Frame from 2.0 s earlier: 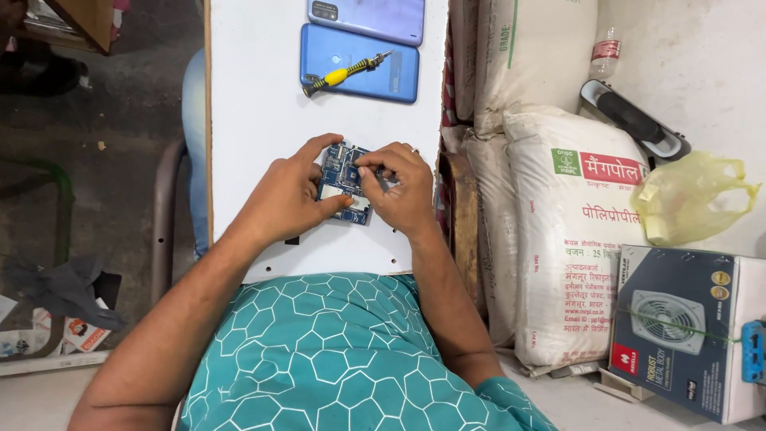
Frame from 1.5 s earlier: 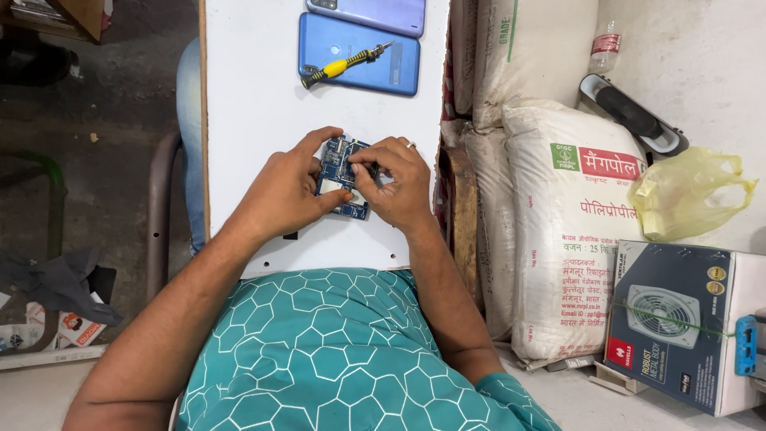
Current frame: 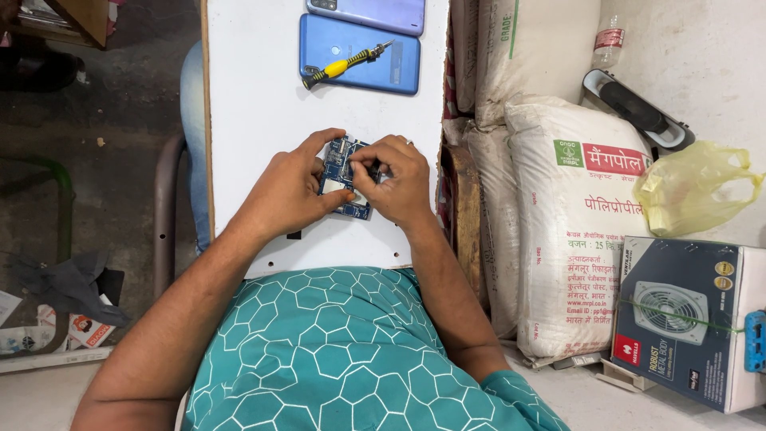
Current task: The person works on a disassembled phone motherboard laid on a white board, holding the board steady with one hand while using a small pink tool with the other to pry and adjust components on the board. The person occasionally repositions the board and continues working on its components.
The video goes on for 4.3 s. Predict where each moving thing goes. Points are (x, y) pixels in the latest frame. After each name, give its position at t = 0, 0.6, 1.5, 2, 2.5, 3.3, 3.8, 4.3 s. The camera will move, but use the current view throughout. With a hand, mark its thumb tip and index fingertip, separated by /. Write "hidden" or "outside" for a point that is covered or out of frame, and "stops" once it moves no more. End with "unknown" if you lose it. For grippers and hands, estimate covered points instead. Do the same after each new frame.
small thin metal blade: (353, 163) (355, 163) (368, 154) (369, 154) (369, 154) (391, 130) (390, 132) (390, 144)
right hand: (357, 167)/(355, 159) (359, 166)/(358, 160) (370, 155)/(370, 150) (372, 151)/(374, 146) (369, 158)/(369, 152) (388, 142)/(388, 120) (388, 142)/(386, 124) (392, 148)/(387, 135)

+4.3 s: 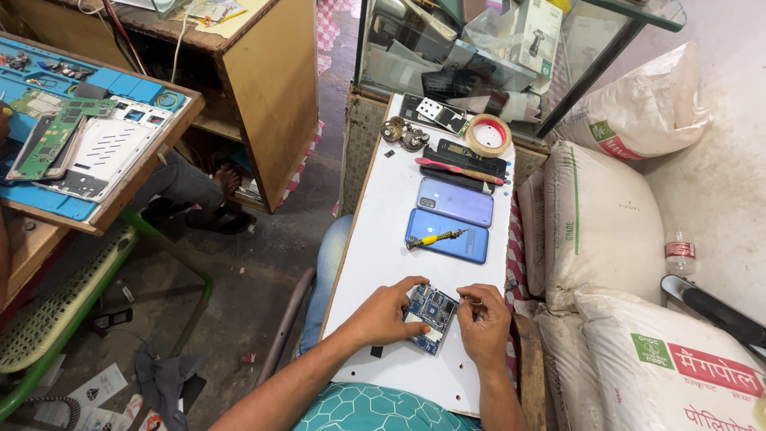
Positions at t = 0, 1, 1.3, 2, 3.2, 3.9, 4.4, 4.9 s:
small thin metal blade: (461, 298) (458, 303) (458, 303) (457, 306) (461, 302) (454, 313) stops
right hand: (462, 302)/(459, 290) (462, 305)/(456, 298) (462, 305)/(455, 298) (460, 307)/(455, 302) (463, 305)/(457, 292) (454, 317)/(450, 300) stops

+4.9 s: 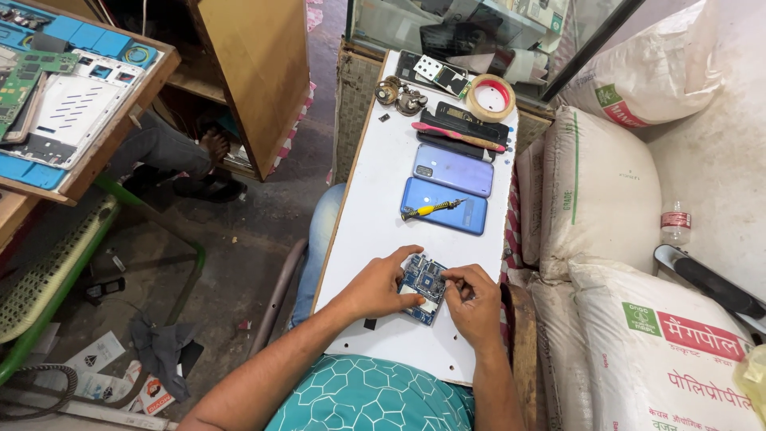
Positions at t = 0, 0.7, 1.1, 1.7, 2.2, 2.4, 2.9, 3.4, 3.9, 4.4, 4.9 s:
blue phone motherboard: (423, 287) (422, 287) (424, 287) (424, 288) (423, 290) (423, 290) (425, 285) (433, 290) (441, 292) (433, 287) (434, 289)
small thin metal blade: (446, 280) (443, 278) (445, 278) (445, 279) (446, 281) (446, 281) (446, 276) (452, 281) (464, 283) (458, 275) (457, 277)
left hand: (419, 306)/(419, 249) (418, 302)/(419, 247) (421, 303)/(425, 248) (420, 305)/(422, 248) (419, 306)/(421, 251) (419, 307)/(420, 250) (422, 302)/(426, 247) (430, 306)/(433, 252) (438, 308)/(440, 255) (429, 305)/(431, 251) (430, 307)/(431, 252)
right hand: (449, 284)/(443, 272) (446, 282)/(441, 271) (448, 282)/(443, 271) (448, 284)/(443, 272) (449, 286)/(444, 274) (448, 286)/(444, 275) (449, 281)/(443, 270) (456, 286)/(450, 274) (465, 287)/(461, 276) (459, 281)/(458, 270) (456, 282)/(455, 271)

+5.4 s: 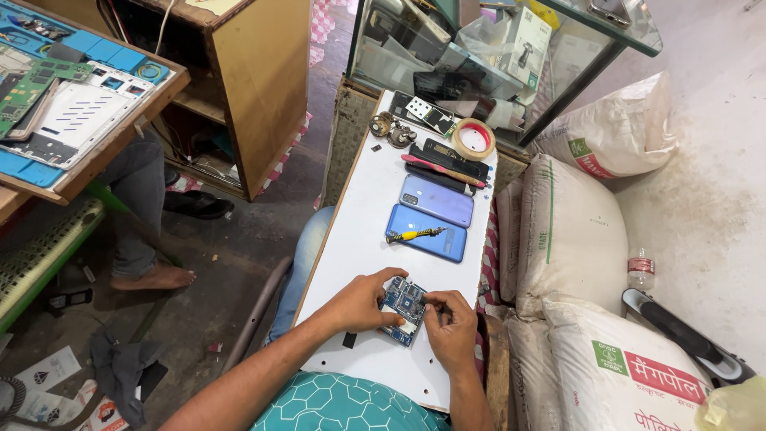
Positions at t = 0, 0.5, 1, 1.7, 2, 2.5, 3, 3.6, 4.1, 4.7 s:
left hand: (399, 325)/(405, 275) (399, 327)/(405, 273) (399, 325)/(403, 273) (397, 328)/(401, 276) (397, 328)/(400, 276) (395, 324)/(398, 269) (393, 324)/(394, 268) (392, 324)/(395, 267) (383, 297)/(400, 269) (392, 293)/(394, 282)

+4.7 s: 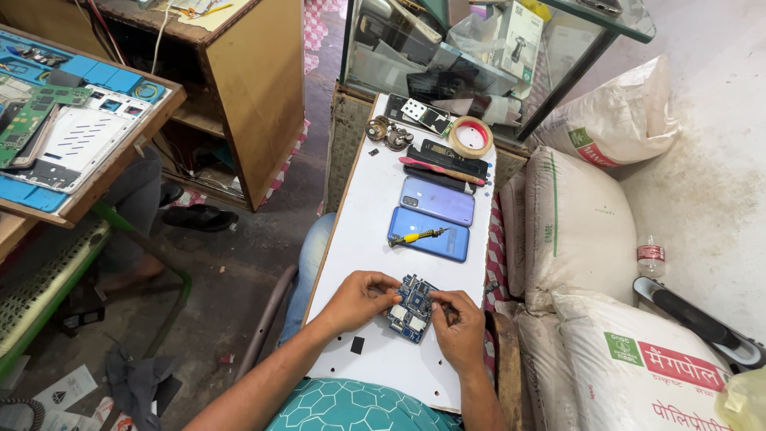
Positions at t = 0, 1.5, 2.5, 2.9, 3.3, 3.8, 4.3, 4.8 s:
left hand: (401, 298)/(402, 287) (400, 309)/(401, 292) (404, 316)/(396, 288) (404, 318)/(398, 290) (405, 313)/(403, 287) (409, 348)/(408, 283) (400, 354)/(406, 275) (400, 353)/(409, 276)

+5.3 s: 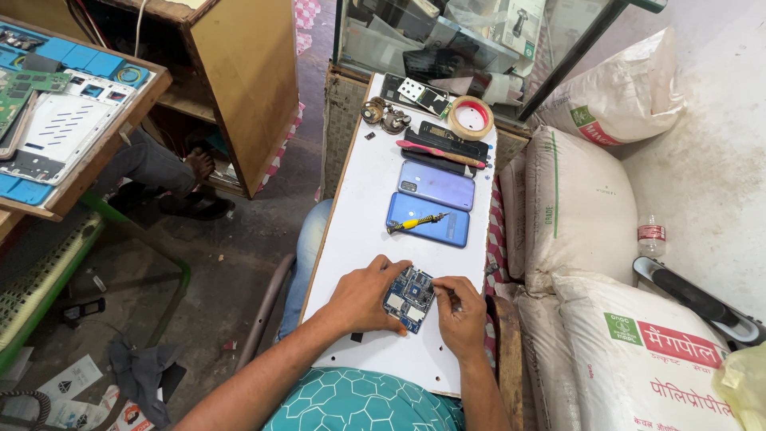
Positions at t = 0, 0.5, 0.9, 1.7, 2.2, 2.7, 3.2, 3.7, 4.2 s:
left hand: (400, 340)/(407, 261) (400, 339)/(406, 261) (400, 337)/(405, 259) (407, 336)/(406, 257) (406, 337)/(406, 258) (346, 306)/(331, 252) (272, 312)/(254, 284) (274, 283)/(261, 252) (284, 281)/(267, 257)
right hand: (434, 287)/(433, 280) (433, 287)/(433, 274) (432, 285)/(431, 278) (429, 289)/(428, 273) (433, 293)/(430, 273) (478, 286)/(480, 280) (481, 268)/(479, 266) (482, 250)/(481, 246) (510, 242)/(506, 242)

